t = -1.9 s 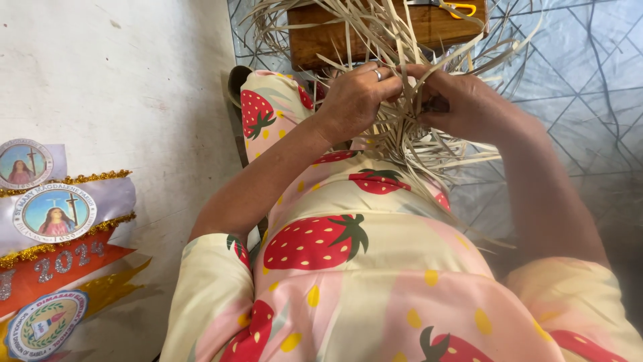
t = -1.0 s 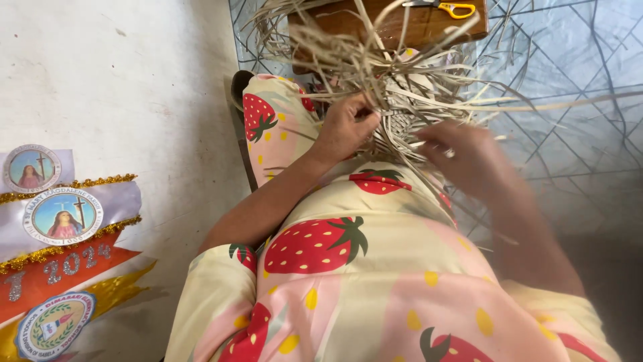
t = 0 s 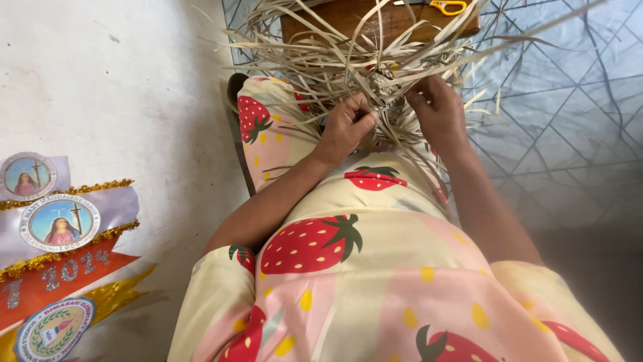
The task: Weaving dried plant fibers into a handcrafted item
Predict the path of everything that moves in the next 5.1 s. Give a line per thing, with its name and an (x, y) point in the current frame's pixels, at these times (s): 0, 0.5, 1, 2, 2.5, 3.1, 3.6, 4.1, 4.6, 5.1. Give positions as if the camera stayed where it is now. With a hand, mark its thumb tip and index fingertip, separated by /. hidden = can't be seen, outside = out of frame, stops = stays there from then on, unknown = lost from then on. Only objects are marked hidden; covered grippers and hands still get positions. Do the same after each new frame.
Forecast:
partly woven palm-leaf piece with loose strips: (387, 90) (390, 100) (373, 94) (377, 96) (387, 99) (383, 97) (380, 95) (373, 92) stops
left hand: (375, 113)/(371, 118) (384, 117)/(377, 122) (369, 116)/(365, 117) (382, 109)/(384, 113) (377, 109)/(371, 118) (380, 113)/(380, 110) (376, 110)/(375, 108) (374, 111)/(373, 114) (369, 110)/(363, 111) (362, 111)/(356, 104)
right hand: (414, 96)/(413, 89) (407, 105)/(411, 86) (388, 97)/(392, 93) (384, 141)/(387, 136) (410, 112)/(418, 109) (401, 115)/(396, 113) (390, 126)/(387, 122) (381, 116)/(375, 107) (369, 103)/(371, 97) (377, 133)/(377, 128)

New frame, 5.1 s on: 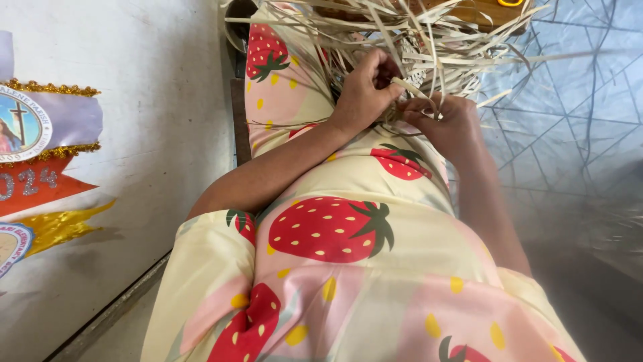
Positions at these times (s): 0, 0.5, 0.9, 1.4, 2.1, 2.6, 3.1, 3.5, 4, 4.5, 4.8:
partly woven palm-leaf piece with loose strips: (412, 70) (405, 72) (410, 70) (409, 69) (414, 66) (413, 68) (411, 73) (403, 75) (399, 74) (402, 72) (409, 71)
left hand: (399, 86)/(396, 77) (385, 73)/(392, 72) (394, 85)/(397, 78) (396, 82)/(399, 72) (399, 78)/(402, 70) (401, 83)/(404, 72) (394, 84)/(401, 77) (399, 86)/(404, 79) (393, 77)/(394, 81) (394, 70)/(392, 71) (394, 72)/(403, 71)
right hand: (406, 115)/(407, 110) (412, 108)/(414, 105) (403, 119)/(404, 111) (413, 102)/(422, 98) (419, 115)/(416, 111) (414, 105)/(413, 98) (417, 112)/(415, 115) (408, 106)/(408, 84) (402, 73)/(418, 69) (407, 117)/(419, 99) (417, 96)/(423, 93)

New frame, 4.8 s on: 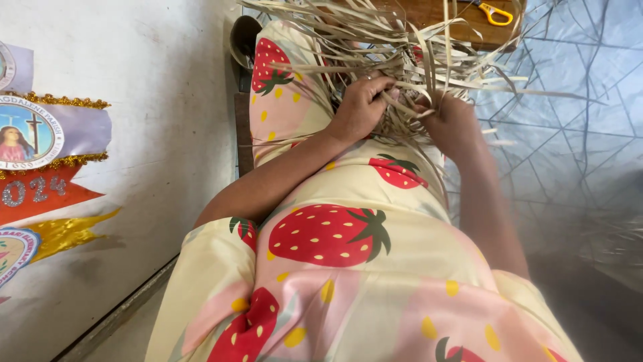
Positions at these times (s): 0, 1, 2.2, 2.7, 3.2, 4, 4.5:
partly woven palm-leaf piece with loose strips: (407, 85) (415, 86) (409, 85) (417, 100) (415, 95) (441, 81) (433, 85)
left hand: (392, 87)/(401, 86) (405, 89)/(409, 90) (404, 84)/(402, 87) (416, 99)/(411, 88) (400, 84)/(390, 108) (448, 55)/(442, 65) (435, 66)/(426, 81)

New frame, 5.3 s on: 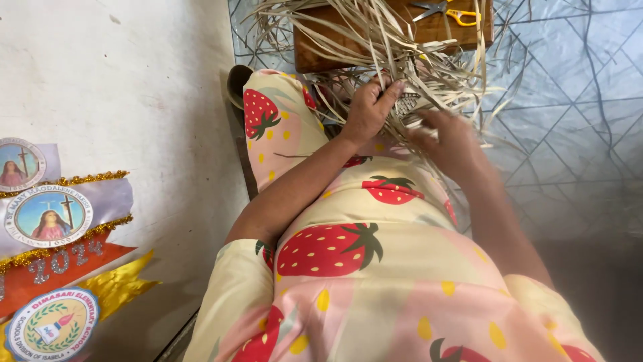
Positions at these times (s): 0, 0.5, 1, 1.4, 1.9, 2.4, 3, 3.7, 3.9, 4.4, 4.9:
partly woven palm-leaf piece with loose strips: (412, 96) (411, 96) (411, 103) (413, 103) (418, 102) (416, 106) (401, 112) (400, 114) (397, 116) (396, 112) (399, 104)
left hand: (398, 85)/(396, 101) (401, 88)/(395, 107) (403, 87)/(396, 107) (406, 92)/(393, 109) (409, 93)/(400, 109) (393, 96)/(393, 107) (384, 115)/(372, 124) (390, 118)/(385, 124) (387, 119)/(380, 127) (385, 115)/(385, 121) (397, 95)/(385, 104)
right hand: (409, 134)/(418, 113) (430, 86)/(432, 85) (420, 100)/(428, 96) (422, 105)/(427, 90) (406, 128)/(407, 123) (289, 197)/(295, 199) (290, 212)/(283, 203) (387, 98)/(389, 84) (386, 97)/(384, 92) (386, 90)/(400, 86) (382, 145)/(398, 130)

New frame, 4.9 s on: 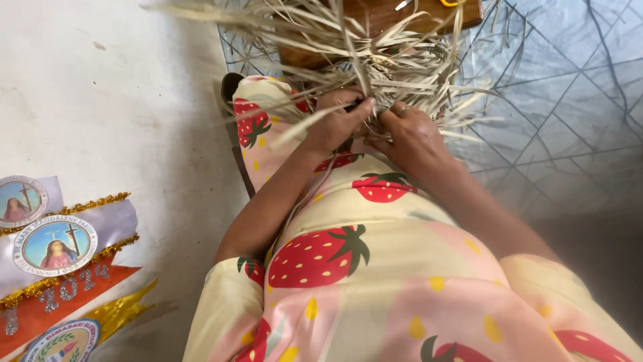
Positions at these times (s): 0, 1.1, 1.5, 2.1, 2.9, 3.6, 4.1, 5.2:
partly woven palm-leaf piece with loose strips: (384, 101) (391, 91) (398, 95) (413, 100) (401, 112) (399, 118) (391, 118) (388, 116)
left hand: (378, 93)/(369, 103) (377, 107)/(362, 94) (385, 103)/(381, 103) (403, 119)/(401, 116) (382, 110)/(379, 110) (384, 124)/(382, 116) (373, 121)/(370, 122) (376, 116)/(371, 123)
right hand: (372, 144)/(387, 126) (373, 127)/(391, 134) (407, 147)/(425, 147) (424, 109)/(423, 99) (406, 109)/(395, 108) (376, 110)/(384, 109) (365, 94)/(372, 87) (370, 106)/(366, 95)

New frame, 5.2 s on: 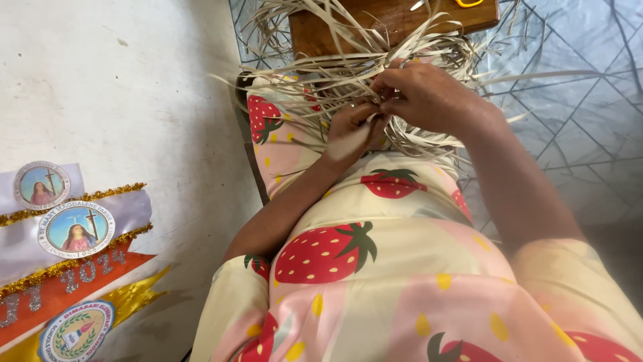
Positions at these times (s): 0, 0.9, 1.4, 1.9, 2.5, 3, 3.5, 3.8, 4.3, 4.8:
partly woven palm-leaf piece with loose strips: (400, 116) (393, 109) (390, 111) (399, 101) (400, 97) (400, 97) (402, 96) (400, 93) (396, 94) (402, 99)
left hand: (388, 116)/(383, 123) (382, 112)/(379, 118) (379, 110)/(377, 115) (396, 108)/(387, 123) (392, 111)/(372, 125) (385, 116)/(388, 111) (389, 121)/(393, 120) (393, 121)/(395, 117) (387, 114)/(393, 110) (390, 118)/(393, 112)
right hand: (382, 105)/(379, 95) (384, 83)/(386, 72) (361, 85)/(360, 69) (394, 131)/(399, 131) (396, 131)/(401, 132) (398, 137)/(402, 135) (396, 136)/(401, 134) (401, 127)/(402, 115) (394, 149)/(386, 142) (409, 131)/(412, 120)

